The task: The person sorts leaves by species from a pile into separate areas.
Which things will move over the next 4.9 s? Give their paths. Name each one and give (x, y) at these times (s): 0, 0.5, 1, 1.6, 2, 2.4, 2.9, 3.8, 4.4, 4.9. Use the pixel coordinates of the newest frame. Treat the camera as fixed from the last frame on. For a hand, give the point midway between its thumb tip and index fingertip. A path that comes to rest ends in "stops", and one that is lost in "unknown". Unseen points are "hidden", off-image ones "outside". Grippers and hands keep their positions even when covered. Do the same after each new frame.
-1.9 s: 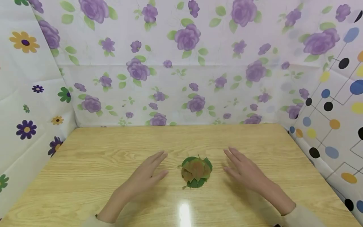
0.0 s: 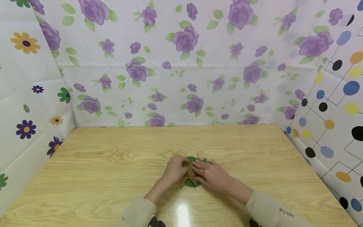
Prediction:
brown leaf: (191, 170) (191, 171) (192, 170) (190, 166) (184, 154) (176, 147) (162, 138) (136, 141) stops
left hand: (186, 164) (187, 165) (188, 164) (186, 159) (177, 150) (169, 147) (156, 140) (133, 144) stops

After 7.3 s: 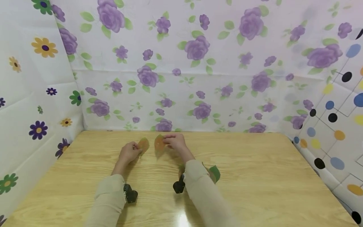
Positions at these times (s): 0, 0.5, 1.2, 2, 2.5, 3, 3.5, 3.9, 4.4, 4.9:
left hand: (139, 149) (139, 149) (139, 149) (138, 148) (138, 148) (135, 147) (133, 148) (133, 146) (171, 162) (182, 171)
right hand: (162, 138) (157, 143) (157, 143) (157, 124) (179, 127) (205, 158) (205, 175) (205, 177) stops

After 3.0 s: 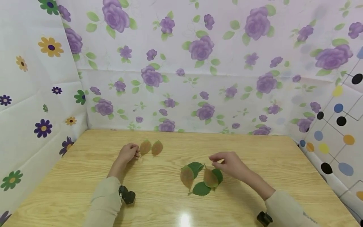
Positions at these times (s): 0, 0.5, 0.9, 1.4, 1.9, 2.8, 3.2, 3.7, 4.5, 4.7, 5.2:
brown leaf: (187, 177) (187, 177) (187, 177) (187, 177) (189, 178) (190, 181) (191, 180) (184, 160) (173, 149) stops
left hand: (137, 147) (136, 148) (135, 146) (174, 163) (184, 172) (189, 176) (189, 173) (180, 155) (168, 145) stops
right hand: (208, 159) (208, 177) (207, 179) stops

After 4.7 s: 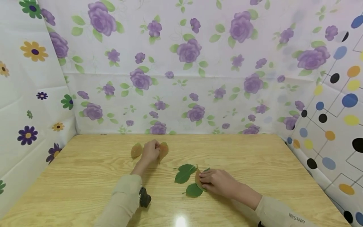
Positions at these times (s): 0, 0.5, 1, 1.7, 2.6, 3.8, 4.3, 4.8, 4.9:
brown leaf: (201, 179) (201, 179) (199, 177) (201, 182) (197, 158) (180, 148) (176, 151) stops
right hand: (198, 182) (198, 181) (197, 177) (198, 175) (196, 153) (180, 145) (176, 148) stops

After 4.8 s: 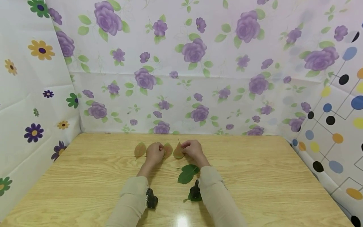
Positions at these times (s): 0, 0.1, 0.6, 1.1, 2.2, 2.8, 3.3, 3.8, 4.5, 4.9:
green leaf: (190, 169) (190, 169) (190, 169) (190, 169) (190, 170) (190, 169) (190, 169) (191, 169) (193, 165) (199, 153)
left hand: (162, 148) (162, 148) (162, 146) (162, 143) (187, 184) (186, 185) (186, 184) (186, 184) (187, 181) (187, 181)
right hand: (180, 148) (180, 148) (182, 144) (188, 143) (190, 162) (186, 164) (188, 165) (189, 164) (192, 159) (198, 149)

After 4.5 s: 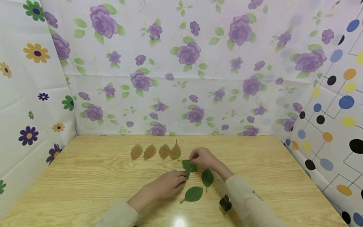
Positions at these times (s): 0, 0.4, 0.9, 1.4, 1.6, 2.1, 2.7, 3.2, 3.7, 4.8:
green leaf: (189, 166) (195, 154) (211, 149) (232, 149) (241, 151) (250, 154) stops
green leaf: (185, 176) (185, 176) (185, 176) (186, 175) (185, 175) (185, 176) (185, 176) (185, 176) (183, 174) (190, 168)
left hand: (183, 181) (183, 181) (184, 180) (183, 180) (182, 179) (182, 178) (183, 179) (183, 174) (183, 173) (187, 167)
right hand: (188, 160) (194, 149) (210, 144) (231, 145) (240, 147) (250, 151) stops

